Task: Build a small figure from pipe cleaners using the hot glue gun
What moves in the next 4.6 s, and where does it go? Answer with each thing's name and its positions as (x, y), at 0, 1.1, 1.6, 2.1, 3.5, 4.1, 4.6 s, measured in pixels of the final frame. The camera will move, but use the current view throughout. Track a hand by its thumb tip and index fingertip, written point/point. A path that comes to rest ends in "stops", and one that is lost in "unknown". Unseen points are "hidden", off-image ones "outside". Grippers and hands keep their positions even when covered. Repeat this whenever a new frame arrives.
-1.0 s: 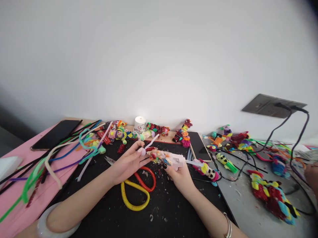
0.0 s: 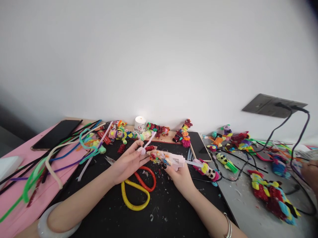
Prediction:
pale pink hot glue gun: (169, 159) (168, 150) stops
lilac and red pipe cleaner figure: (145, 150) (143, 147) (153, 163) (152, 160) (152, 159) (151, 156) (154, 163)
left hand: (143, 149)/(142, 145) (143, 149)/(141, 146) (151, 169)/(152, 162) (152, 165)/(149, 158) (152, 159)/(149, 152) (150, 156)/(147, 150) (154, 162)/(151, 154)
right hand: (163, 164)/(160, 155) (171, 160)/(171, 150) (172, 164)/(176, 146) (172, 163)/(167, 164) (155, 179)/(154, 178) (164, 169)/(161, 167) (161, 167)/(161, 173)

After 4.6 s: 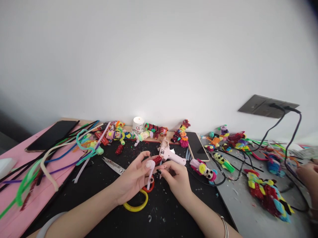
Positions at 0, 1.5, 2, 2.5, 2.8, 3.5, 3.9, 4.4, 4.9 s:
lilac and red pipe cleaner figure: (152, 163) (155, 174) (156, 177) (162, 169) (161, 168) (158, 171) (157, 170) (156, 166) (155, 165)
left hand: (152, 163)/(150, 155) (159, 173)/(156, 165) (160, 176)/(156, 167) (160, 180)/(159, 173) (156, 173)/(157, 179) (157, 166)/(152, 174) (157, 165)/(152, 172) (154, 161)/(150, 169) (154, 162)/(150, 169)
right hand: (160, 168)/(160, 173) (156, 177)/(152, 169) (154, 180)/(151, 173) (160, 169)/(162, 166) (161, 164)/(159, 164) (160, 165)/(157, 166) (161, 163)/(155, 165) (163, 167)/(156, 160) (163, 165)/(155, 160)

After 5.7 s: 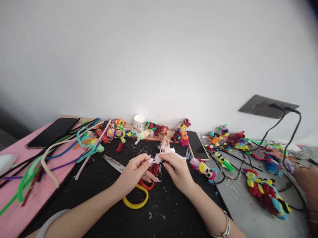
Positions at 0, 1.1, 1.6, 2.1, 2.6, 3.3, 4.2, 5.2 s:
right hand: (164, 162)/(156, 157) (164, 162)/(157, 157) (165, 163)/(157, 158) (165, 164)/(156, 156) (159, 170)/(157, 154) (162, 168)/(159, 151) (161, 163)/(163, 156) (161, 164)/(166, 159)

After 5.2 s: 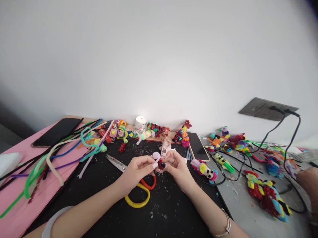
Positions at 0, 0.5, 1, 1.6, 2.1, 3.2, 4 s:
lilac and red pipe cleaner figure: (158, 160) (157, 159) (156, 160) (157, 160) (157, 162) (154, 161) (153, 157)
left hand: (158, 164)/(159, 169) (159, 165)/(158, 171) (159, 167)/(156, 174) (156, 163)/(150, 164) (156, 158)/(154, 158) (154, 160)/(154, 157) (150, 153)/(150, 151)
right hand: (163, 164)/(168, 160) (161, 164)/(165, 159) (162, 172)/(154, 168) (163, 168)/(158, 165) (167, 166)/(166, 168) (165, 169)/(163, 167) (177, 152)/(175, 149)

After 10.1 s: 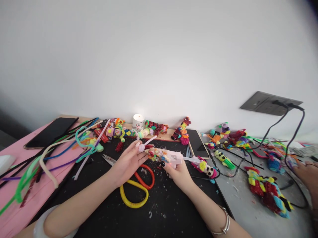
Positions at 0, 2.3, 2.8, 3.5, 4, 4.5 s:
pale pink hot glue gun: (167, 157) (166, 157) (168, 155) (166, 158) (164, 159) (170, 148)
right hand: (162, 163)/(159, 154) (161, 165)/(158, 155) (163, 161)/(160, 154) (162, 165)/(157, 157) (161, 166)/(156, 158) (172, 154)/(171, 147)

